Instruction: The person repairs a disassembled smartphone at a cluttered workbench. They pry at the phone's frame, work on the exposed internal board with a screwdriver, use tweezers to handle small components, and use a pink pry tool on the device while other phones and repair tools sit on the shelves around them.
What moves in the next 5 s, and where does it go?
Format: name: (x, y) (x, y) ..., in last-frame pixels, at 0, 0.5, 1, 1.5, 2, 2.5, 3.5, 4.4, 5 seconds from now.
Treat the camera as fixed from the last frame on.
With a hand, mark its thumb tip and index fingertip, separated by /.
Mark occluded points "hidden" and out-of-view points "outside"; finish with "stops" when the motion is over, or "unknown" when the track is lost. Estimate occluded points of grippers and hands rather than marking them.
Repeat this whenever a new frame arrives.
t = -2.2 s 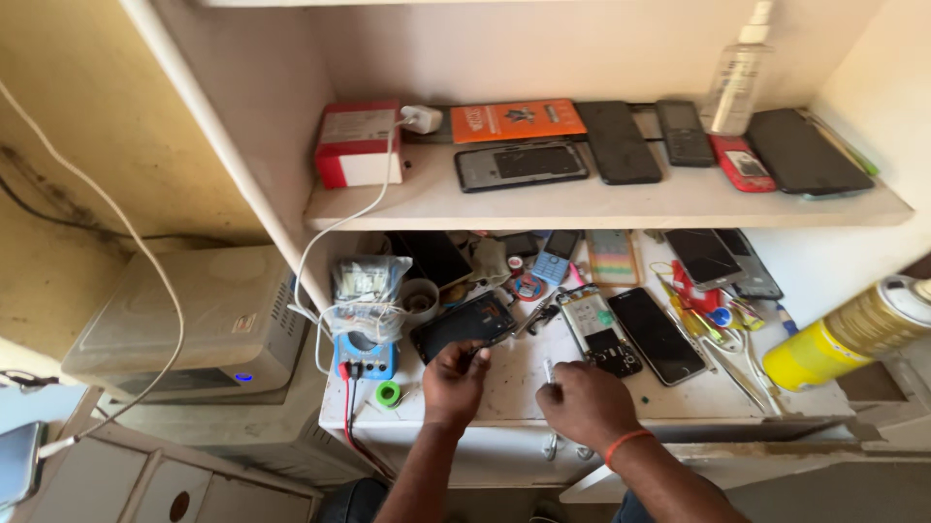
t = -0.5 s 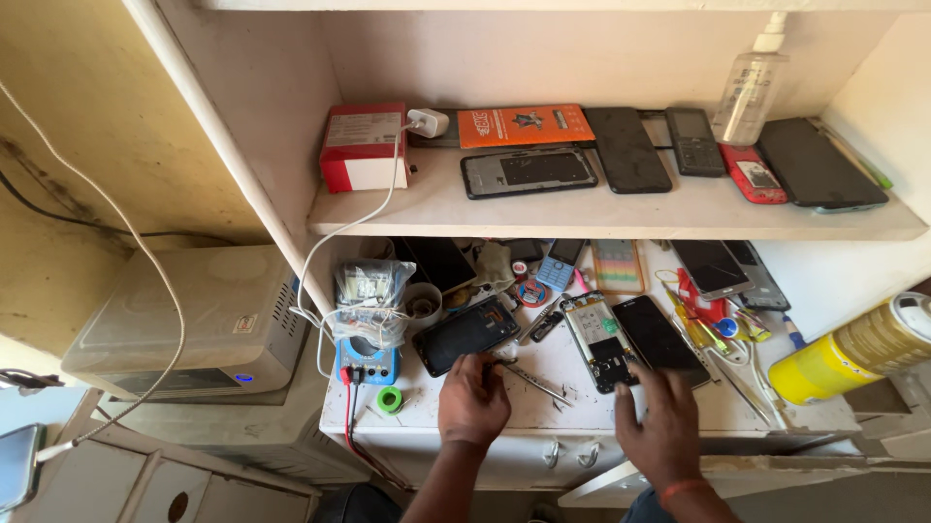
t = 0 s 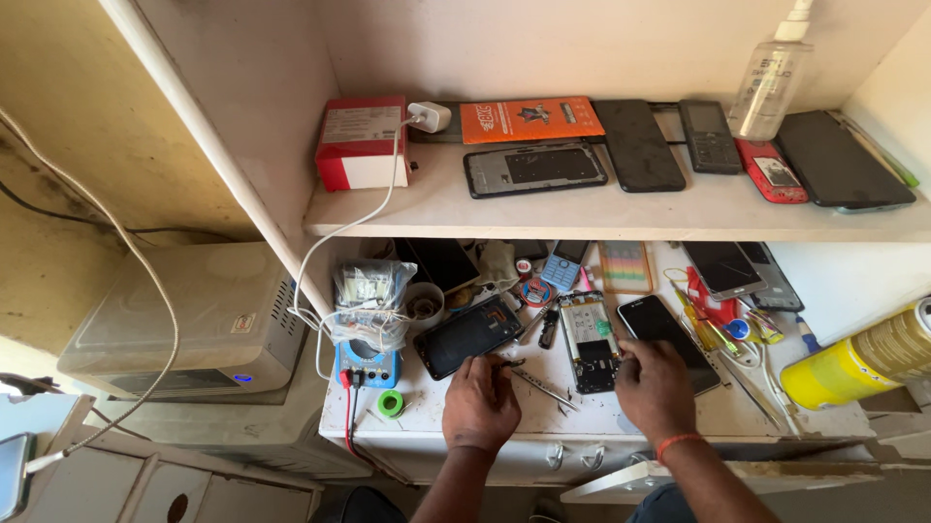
pink toothbrush: (585, 279) (604, 306) (598, 339) (549, 324) (545, 329) (569, 338) (542, 385) (538, 383) (534, 379)
left hand: (504, 370)/(500, 368) (510, 371)/(503, 367) (508, 359)/(505, 355) (528, 370)/(524, 361) (519, 378)/(518, 368) (508, 378)/(509, 366) (514, 377)/(511, 369) (508, 379)/(506, 373) (507, 377)/(499, 376)
right hand: (627, 355)/(622, 342) (621, 340)/(624, 327) (615, 374)/(609, 384) (535, 356)/(530, 369) (532, 363)/(531, 371) (580, 379)/(559, 391) (560, 412)/(568, 440) (559, 408)/(569, 428) (554, 405)/(567, 426)

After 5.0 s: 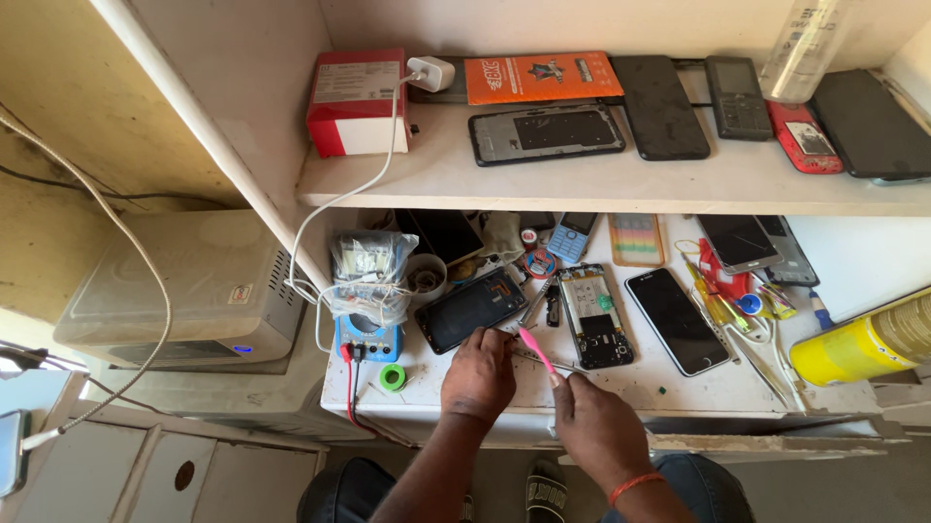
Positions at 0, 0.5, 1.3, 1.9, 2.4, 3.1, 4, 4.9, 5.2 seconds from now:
pink toothbrush: (538, 353) (569, 337) (537, 353) (537, 348) (559, 329) (544, 350) (545, 351) (564, 337) (544, 352)
right hand: (557, 377)/(569, 397) (582, 365)/(582, 392) (552, 378)/(563, 400) (554, 375)/(563, 390) (567, 360)/(570, 388) (561, 374)/(569, 398) (561, 376)/(574, 396) (573, 365)/(579, 391) (559, 378)/(563, 403)

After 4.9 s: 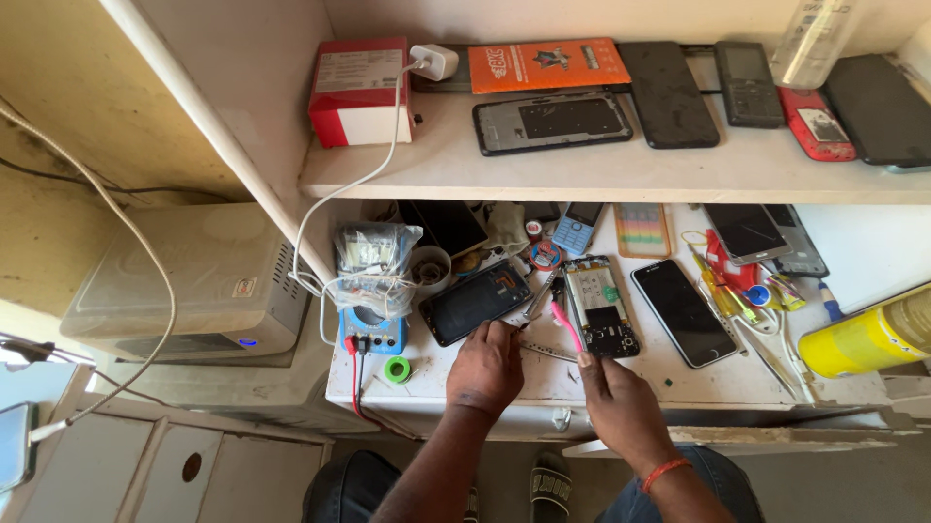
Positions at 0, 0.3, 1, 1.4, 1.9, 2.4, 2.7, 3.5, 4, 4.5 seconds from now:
pink toothbrush: (569, 330) (549, 344) (547, 343) (547, 341) (543, 339) (560, 334) (549, 348) stops
right hand: (578, 357)/(584, 384) (564, 370)/(568, 395) (564, 369)/(576, 388) (566, 368)/(578, 384) (565, 366)/(575, 381) (577, 364)/(581, 390) (565, 370)/(572, 395) (563, 368)/(572, 389) stops

